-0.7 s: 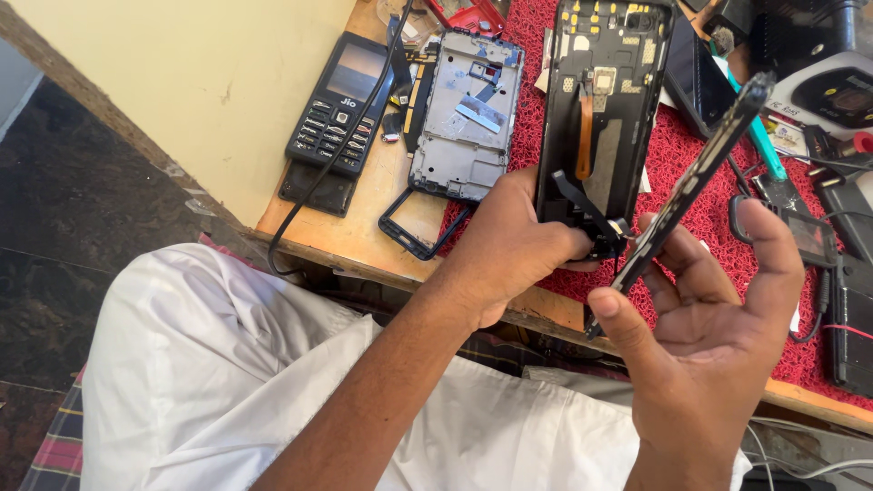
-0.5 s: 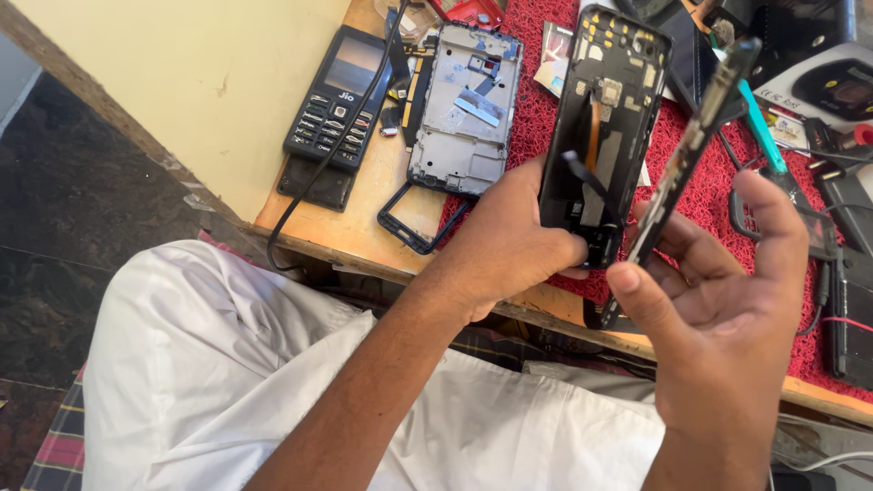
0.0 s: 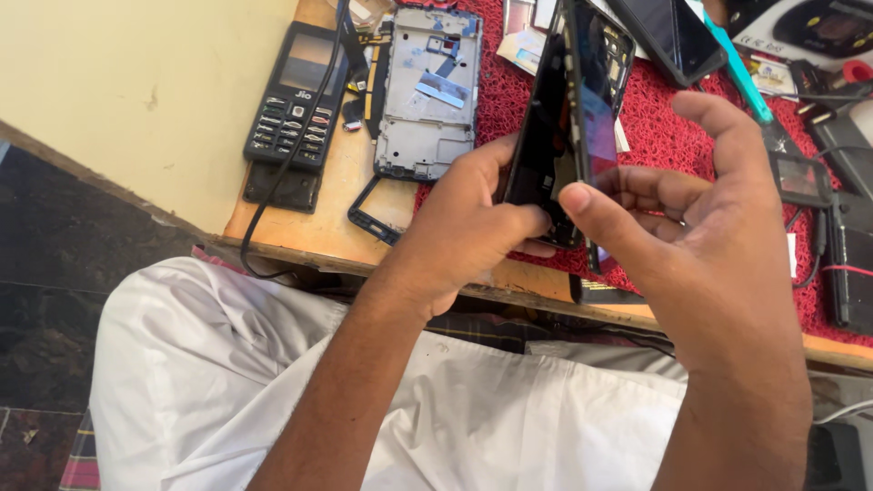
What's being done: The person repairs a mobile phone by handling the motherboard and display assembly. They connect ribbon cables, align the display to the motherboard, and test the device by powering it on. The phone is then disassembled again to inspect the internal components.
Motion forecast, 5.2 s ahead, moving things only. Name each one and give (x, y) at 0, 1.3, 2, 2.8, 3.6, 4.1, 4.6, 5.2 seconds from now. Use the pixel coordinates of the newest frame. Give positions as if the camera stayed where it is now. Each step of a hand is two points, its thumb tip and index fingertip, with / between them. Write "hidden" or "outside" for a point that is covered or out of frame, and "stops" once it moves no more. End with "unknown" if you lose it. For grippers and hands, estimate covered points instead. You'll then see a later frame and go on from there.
black phone back cover: (543, 130) (533, 151) (536, 151) (552, 138) (575, 150) (581, 157) (554, 155) (550, 152)
phone body with motherboard and battery: (589, 123) (570, 158) (581, 163) (598, 181) (577, 206) (564, 211) stops
left hand: (555, 217)/(573, 169) (534, 216)/(549, 203) (540, 249)/(511, 138) (541, 238)/(513, 144) (517, 236)/(533, 183) (514, 237)/(533, 189) (488, 227)/(498, 188) (483, 223)/(492, 183)
right hand: (577, 196)/(673, 105) (581, 181)/(622, 149) (595, 191)/(656, 146) (626, 212)/(624, 181) (581, 242)/(584, 216) (571, 242)/(583, 222) (580, 244)/(617, 186) (518, 318)/(546, 275)

